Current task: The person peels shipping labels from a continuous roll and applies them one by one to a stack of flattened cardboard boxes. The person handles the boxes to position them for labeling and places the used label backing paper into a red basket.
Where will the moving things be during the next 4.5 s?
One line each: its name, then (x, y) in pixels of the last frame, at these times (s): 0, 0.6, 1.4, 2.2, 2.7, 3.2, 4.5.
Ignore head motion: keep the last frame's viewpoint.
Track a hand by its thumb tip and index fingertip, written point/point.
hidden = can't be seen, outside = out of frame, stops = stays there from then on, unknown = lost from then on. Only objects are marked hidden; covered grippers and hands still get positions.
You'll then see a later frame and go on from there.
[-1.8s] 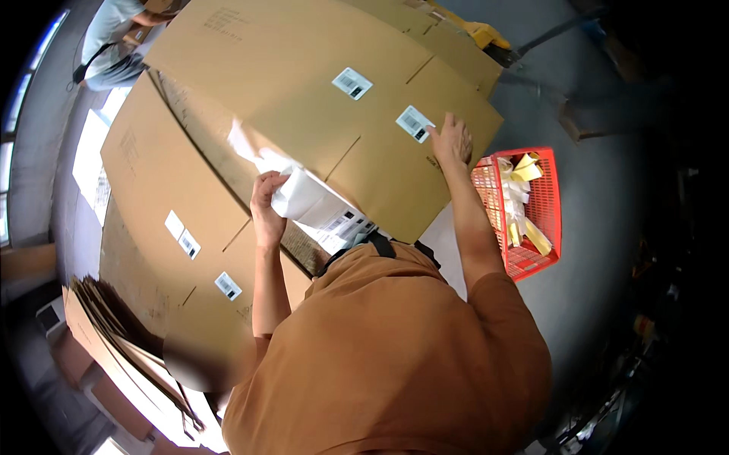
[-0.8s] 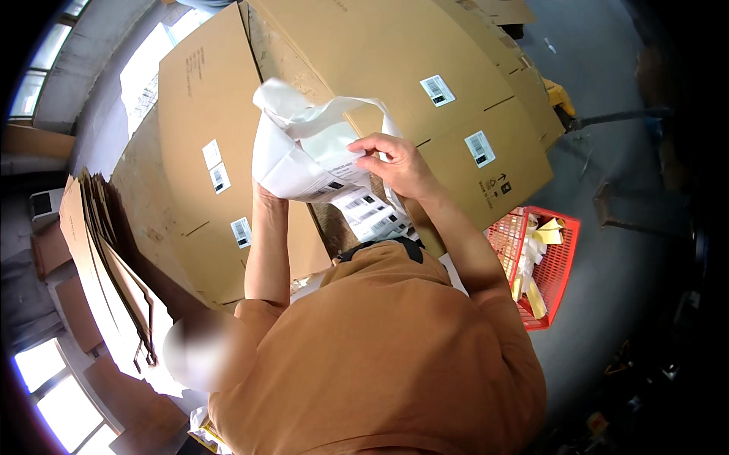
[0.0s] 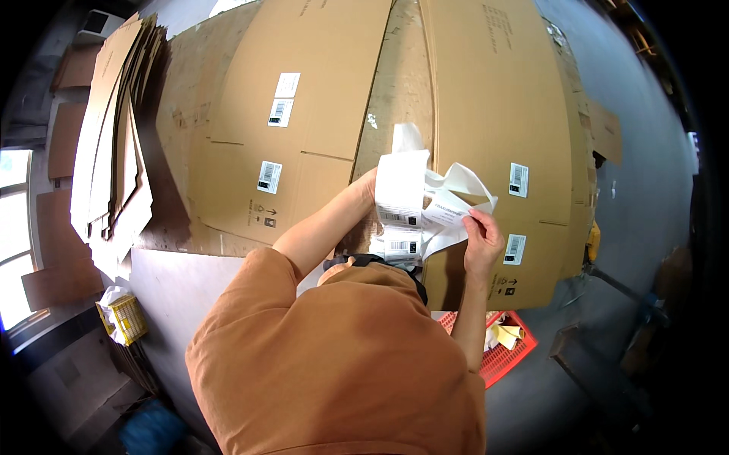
long white label backing strips: (412, 199) (412, 203) (412, 200) (391, 192) (394, 188) (391, 186) (405, 300)
flattened cardboard box: (496, 148) (496, 148) (496, 148) (496, 148) (496, 148) (496, 148) (497, 166)
white text label: (449, 209) (441, 206) (439, 222) (522, 151) (514, 147) (514, 140) (521, 141)
left hand: (413, 161)/(423, 171) (402, 168)/(415, 175) (398, 156)/(415, 162) (358, 141)/(371, 144) (367, 138)/(379, 142) (361, 139)/(374, 140) (395, 307)/(399, 293)
right hand: (466, 218)/(470, 213) (461, 216)/(465, 206) (449, 231)/(452, 229) (530, 166)/(532, 165) (523, 162)/(525, 161) (501, 146)/(524, 145) (545, 267)/(543, 265)

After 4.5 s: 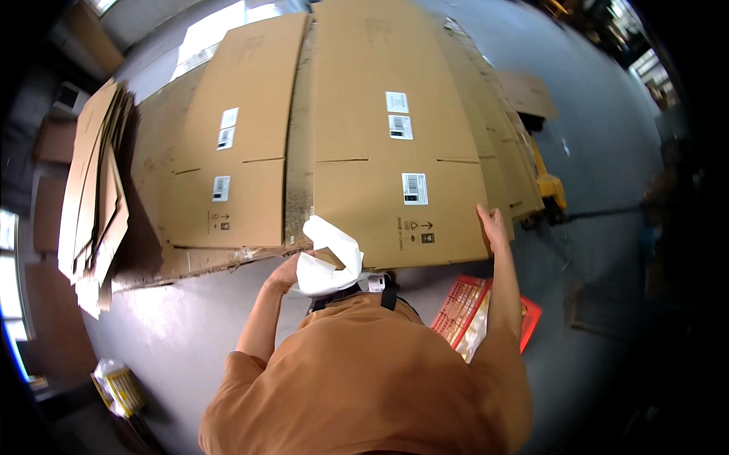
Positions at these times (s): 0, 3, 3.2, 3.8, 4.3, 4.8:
long white label backing strips: (330, 262) (343, 132) (339, 127) (335, 124) (341, 149) (340, 149)
flattened cardboard box: (387, 131) (236, 106) stops
barcode label: (415, 189) (218, 169) stops
white text label: (396, 101) (229, 103) stops
barcode label: hidden (337, 110) (335, 104) (319, 98) (320, 104) (370, 121)
left hand: (320, 268)/(325, 258) (318, 54)/(333, 56) (317, 51)/(331, 53) (329, 71)/(336, 72) (346, 133)/(358, 114) (297, 137)/(309, 125)

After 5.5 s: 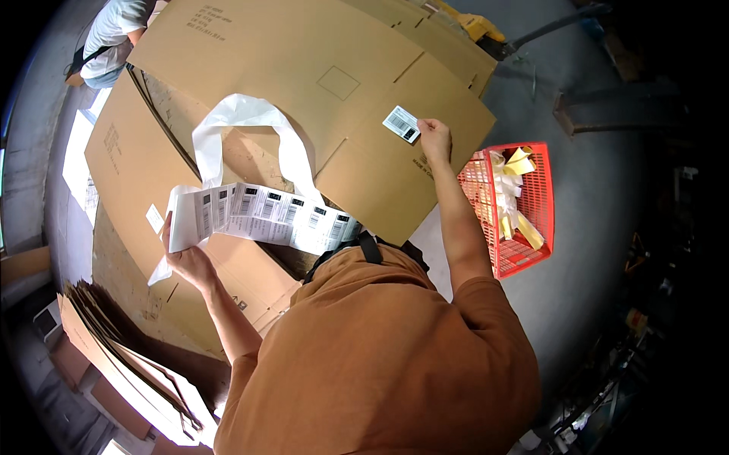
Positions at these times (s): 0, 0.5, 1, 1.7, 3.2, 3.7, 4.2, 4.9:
long white label backing strips: (251, 205) (259, 204) (271, 178) (284, 180) (263, 196) (251, 205) (228, 236) (219, 248)
barcode label: hidden hidden (267, 177) (274, 157) (334, 83) (328, 83) stops
left hand: (180, 235)/(172, 216) (205, 213)/(200, 192) (241, 174)/(245, 178) (246, 176)/(245, 198) (229, 224)/(234, 248) (212, 229)/(217, 222) (191, 249)/(198, 248) (150, 314)/(170, 310)
right hand: (419, 122)/(420, 123) (412, 124)/(419, 120) (392, 138)/(404, 114) (309, 133)/(312, 128) (362, 82)/(377, 69) (337, 108)/(352, 77) (258, 193)/(229, 188) (241, 228)/(236, 211)

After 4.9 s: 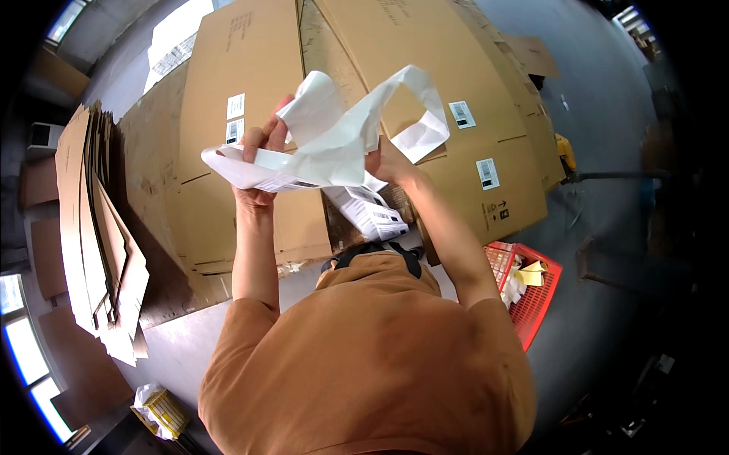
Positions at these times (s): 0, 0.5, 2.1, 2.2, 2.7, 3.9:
long white label backing strips: (330, 154) (328, 162) (326, 146) (327, 145) (326, 143) (347, 222)
barcode label: (487, 174) (487, 174) hidden hidden hidden (469, 175)
white text label: hidden (405, 155) (451, 95) (451, 97) (449, 97) (442, 89)
white text label: hidden hidden (379, 196) (379, 197) (377, 191) (418, 270)
left hand: (224, 147)/(247, 162) (229, 150)/(224, 130) (358, 174)/(357, 172) (358, 175)/(357, 173) (356, 171)/(354, 170) (411, 271)/(410, 268)
right hand: (346, 159)/(345, 145) (421, 143)/(423, 119) (461, 103)/(462, 104) (462, 106)/(462, 107) (457, 106)/(469, 103) (532, 185)/(540, 187)

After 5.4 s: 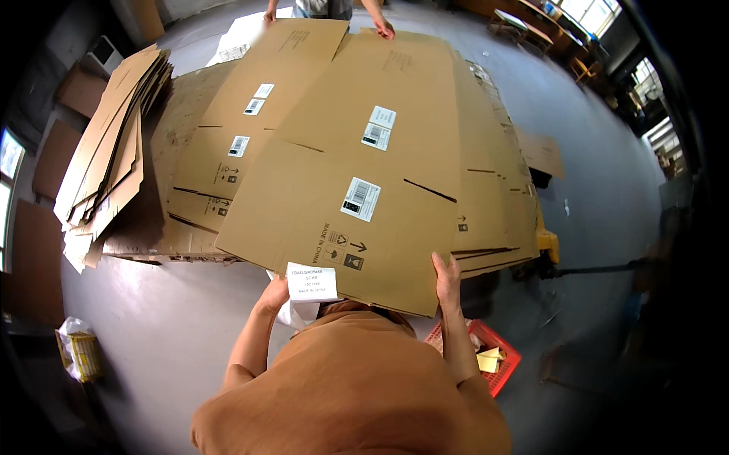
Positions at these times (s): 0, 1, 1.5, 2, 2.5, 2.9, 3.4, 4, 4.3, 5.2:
long white label backing strips: (305, 293) (268, 312) (167, 203) (244, 178) (299, 206) (354, 208) (359, 189) (334, 179) (335, 177) (330, 159)
flattened cardboard box: (359, 154) (343, 151) (346, 143) (338, 40) (264, 108) stops
flattened cardboard box: hidden hidden (381, 289) (368, 172) (417, 161) stops
barcode label: (361, 199) (330, 200) (311, 27) (315, 61) (236, 146) stops
barcode label: (376, 136) (362, 127) (354, 73) (348, 33) (254, 107) stops
white text label: (383, 116) (369, 108) (363, 62) (358, 25) (264, 91) stops
white text label: (312, 282) (269, 303) (132, 170) (235, 133) (290, 176) (376, 192) (423, 167) (437, 152) (437, 154) (435, 141)
left hand: (303, 273)/(306, 263) (261, 282)/(265, 270) (143, 136)/(167, 120) (209, 110)/(219, 111) (294, 173)/(299, 167) (359, 179)/(361, 178) (353, 170)/(338, 179) (314, 164)/(308, 175) (320, 163)/(314, 174) (324, 123)/(325, 142)
right hand: (438, 254)/(433, 247) (431, 263)/(426, 252) (517, 192)/(489, 174) (402, 266)/(404, 266) (497, 226)/(506, 214) (395, 185)/(391, 167) (437, 168)/(438, 169) (445, 154)/(446, 156) (445, 157)/(446, 160) (403, 165)/(409, 156)

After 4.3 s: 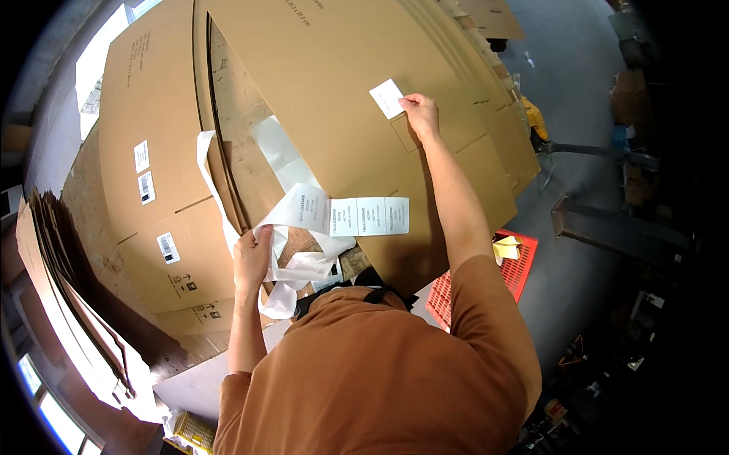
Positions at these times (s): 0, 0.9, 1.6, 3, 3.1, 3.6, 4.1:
long white label backing strips: (294, 225) (279, 227) (287, 260) (310, 209) (311, 196) (317, 164) (317, 192)
barcode label: hidden (309, 283) (320, 337) (407, 128) stops
left hand: (268, 226)/(268, 235) (240, 195)/(257, 204) (250, 203)/(264, 216) (358, 189)/(367, 148) (370, 175)/(381, 138) (368, 150)/(386, 124) (317, 162)/(312, 169)
right hand: (401, 100)/(402, 101) (368, 173)/(368, 152) (335, 293)/(323, 276) (421, 134)/(422, 134) (421, 134)/(423, 134) (415, 135)/(429, 127) (396, 158)/(414, 136)

